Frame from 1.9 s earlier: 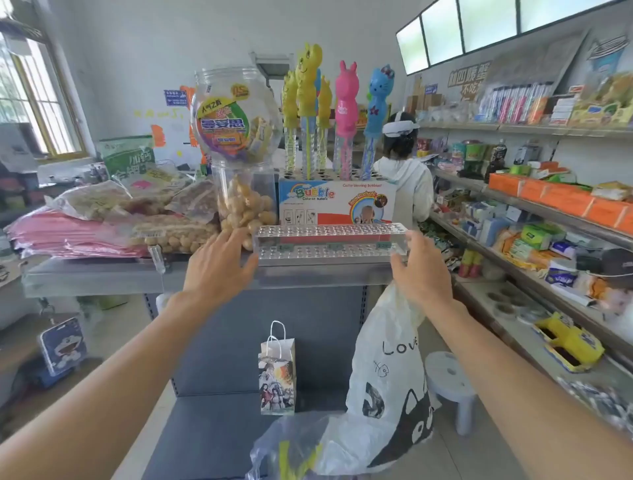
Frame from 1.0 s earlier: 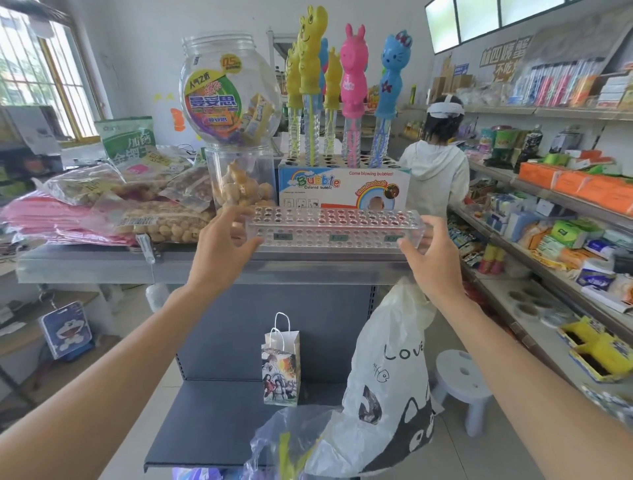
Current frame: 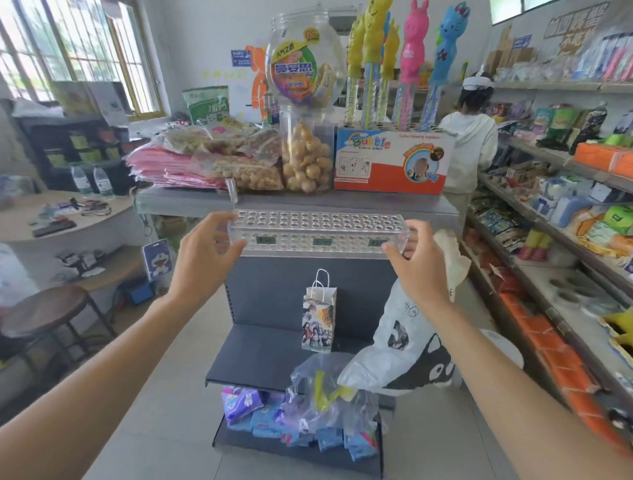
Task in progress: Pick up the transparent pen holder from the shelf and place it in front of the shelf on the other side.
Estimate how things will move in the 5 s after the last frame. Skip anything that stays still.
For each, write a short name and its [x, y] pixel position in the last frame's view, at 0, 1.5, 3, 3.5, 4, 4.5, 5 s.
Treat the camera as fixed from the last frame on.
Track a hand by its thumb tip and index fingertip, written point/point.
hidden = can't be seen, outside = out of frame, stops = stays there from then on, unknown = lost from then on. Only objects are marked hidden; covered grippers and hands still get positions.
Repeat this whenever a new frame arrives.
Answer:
transparent pen holder: [318, 234] outside [34, 260] [79, 235] [139, 211] [172, 194] [190, 180]
left hand: [246, 239]/[236, 214] outside outside [36, 235]/[35, 229] [107, 206]/[107, 201] [147, 189]/[147, 185] [170, 177]/[170, 174]
right hand: [385, 243]/[402, 224] [64, 382]/[93, 353] [78, 259]/[93, 251] [112, 238]/[125, 233] [163, 216]/[175, 215] [193, 199]/[201, 196] [206, 184]/[214, 182]

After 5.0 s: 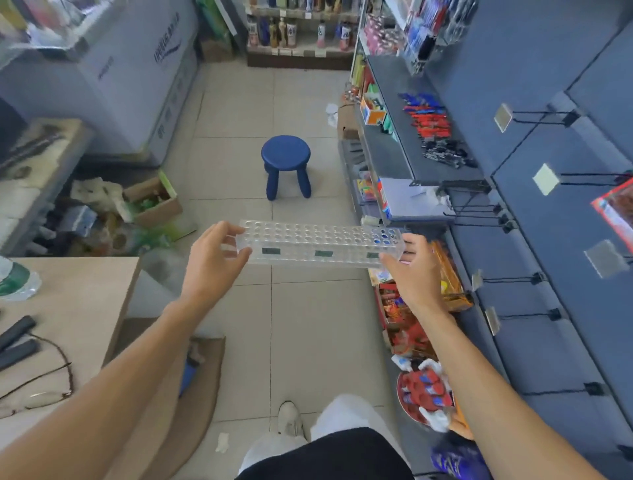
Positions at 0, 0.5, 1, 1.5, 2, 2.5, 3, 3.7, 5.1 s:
transparent pen holder: [320, 243] [304, 160] [310, 104] [297, 53] [295, 31] [306, 6] outside [374, 19] [388, 54]
left hand: [249, 247]/[244, 235] [252, 158]/[246, 146] [264, 97]/[261, 88] [257, 48]/[255, 39] [260, 24]/[258, 16] outside outside [362, 2]/outside [379, 43]/[382, 41]
right hand: [381, 253]/[397, 237] [351, 170]/[364, 161] [349, 118]/[360, 112] [331, 62]/[341, 57] [325, 41]/[335, 37] [330, 23]/[339, 23] [349, 14]/[358, 14] [381, 35]/[389, 40] [392, 65]/[399, 70]

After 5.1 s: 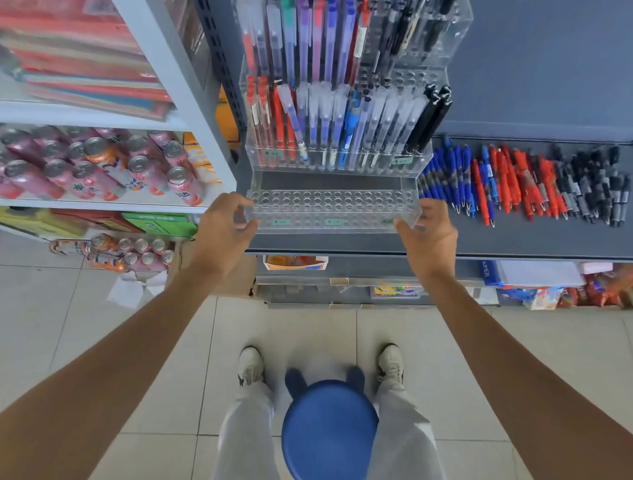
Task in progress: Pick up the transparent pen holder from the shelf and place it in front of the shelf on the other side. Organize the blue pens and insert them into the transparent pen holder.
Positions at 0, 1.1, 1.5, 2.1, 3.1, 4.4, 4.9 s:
transparent pen holder: [332, 210] [333, 196] [331, 179] [331, 145] [334, 145] [311, 152] [311, 152]
pile of black pens: [591, 186] [591, 186] [591, 186] [591, 186] [591, 186] [591, 186] [580, 175]
left hand: [256, 218]/[251, 205] [261, 220]/[257, 207] [262, 214]/[260, 199] [252, 211]/[255, 196] [280, 229]/[283, 202] [479, 268]/[494, 244] [479, 201]/[478, 173]
right hand: [398, 216]/[418, 202] [395, 219]/[415, 208] [399, 217]/[418, 208] [405, 221]/[413, 219] [402, 213]/[406, 204] [519, 270]/[540, 246] [580, 218]/[601, 198]

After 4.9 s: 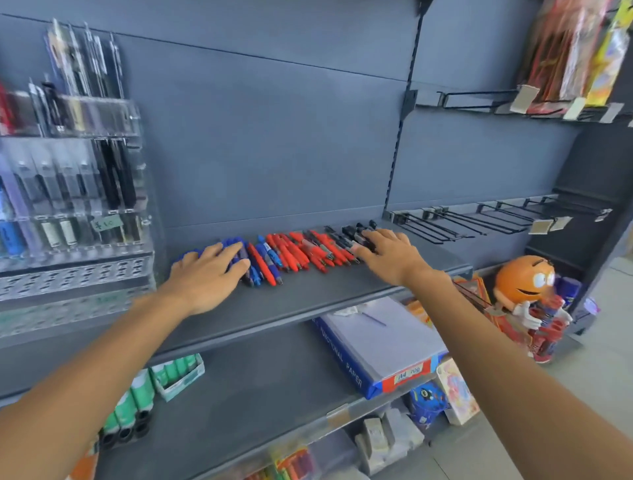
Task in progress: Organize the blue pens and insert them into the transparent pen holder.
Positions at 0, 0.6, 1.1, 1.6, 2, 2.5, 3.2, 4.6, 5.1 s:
bunch of blue pens: [226, 251] [220, 250] [237, 252] [240, 251] [249, 242] [244, 244] [256, 247] [237, 253] [235, 255]
pile of red pens: [305, 249] [305, 249] [309, 248] [307, 249] [310, 246] [308, 248] [308, 247] [316, 239] [316, 239]
pile of black pens: [356, 238] [355, 242] [346, 240] [344, 243] [333, 238] [331, 234] [330, 233] [353, 242] [353, 242]
left hand: [245, 257]/[241, 238] [271, 257]/[247, 233] [284, 256]/[256, 233] [284, 256]/[261, 232] [299, 249]/[273, 225] [275, 241]/[263, 226] [267, 246]/[260, 228] [246, 252]/[233, 241] [242, 252]/[231, 246]
right hand: [355, 245]/[364, 231] [362, 235]/[372, 229] [345, 244]/[356, 230] [346, 230]/[344, 228] [337, 235]/[331, 227] [320, 240]/[331, 226] [318, 239]/[324, 222] [257, 251]/[274, 253] [253, 251]/[269, 257]

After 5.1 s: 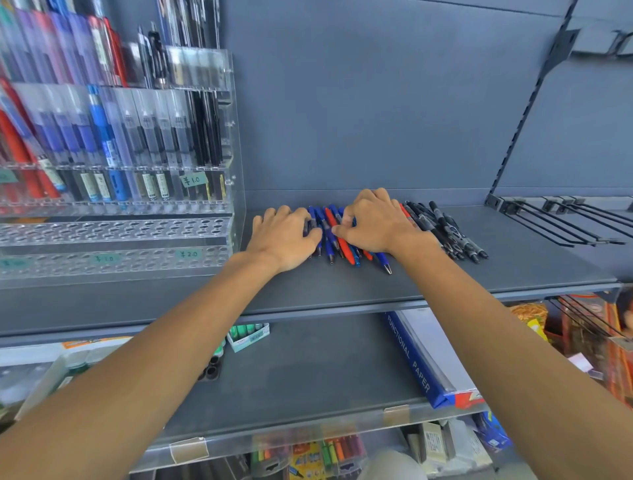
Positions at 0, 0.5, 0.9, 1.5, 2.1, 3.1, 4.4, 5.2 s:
bunch of blue pens: [311, 228] [319, 227] [321, 224] [324, 227] [321, 223] [253, 223] outside outside
left hand: [319, 225]/[308, 217] [338, 231]/[304, 215] [344, 229]/[296, 216] [354, 214]/[306, 211] [325, 232]/[313, 232] [285, 225]/[284, 228] outside outside
right hand: [330, 225]/[346, 235] [352, 207]/[362, 213] [358, 200]/[361, 207] [366, 200]/[368, 207] [364, 202]/[363, 208] [322, 195]/[316, 205] outside outside

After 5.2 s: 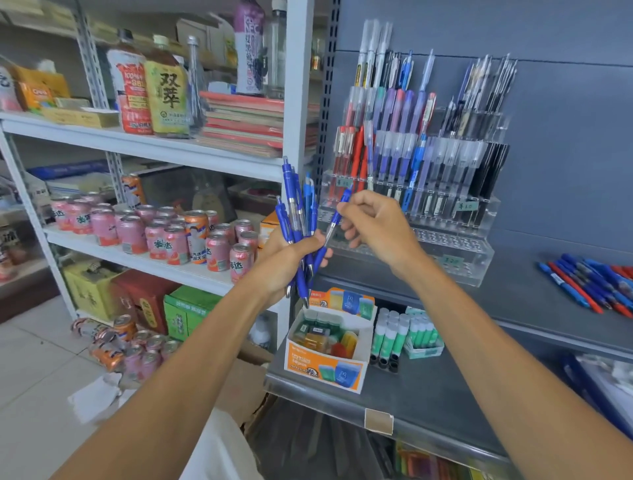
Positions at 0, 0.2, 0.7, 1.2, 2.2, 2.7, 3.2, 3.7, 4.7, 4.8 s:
bunch of blue pens: [298, 233] [306, 223] [284, 194] [286, 192] [302, 197] [307, 201] [308, 205] [314, 207] [297, 203] [298, 200]
blue pen: [333, 226] [339, 219] [344, 160] [334, 167] [329, 185] stops
blue pen: hidden hidden hidden hidden [321, 197] [330, 199] [338, 202] [350, 201] [349, 171] [347, 171]
left hand: [324, 236]/[326, 235] [332, 228]/[334, 223] [302, 206]/[304, 199] [303, 205]/[305, 199] [322, 210]/[330, 202] [329, 215]/[341, 203] [328, 216]/[337, 201] [333, 219]/[342, 206] [314, 209]/[320, 198] [317, 209]/[324, 204]
right hand: [339, 206]/[342, 216] [337, 210]/[343, 223] [344, 151]/[347, 161] [331, 160]/[338, 172] [333, 190]/[330, 192] [330, 203]/[331, 211] [336, 200]/[341, 208] [344, 199]/[339, 199] [345, 165]/[352, 179] [343, 167]/[350, 182]

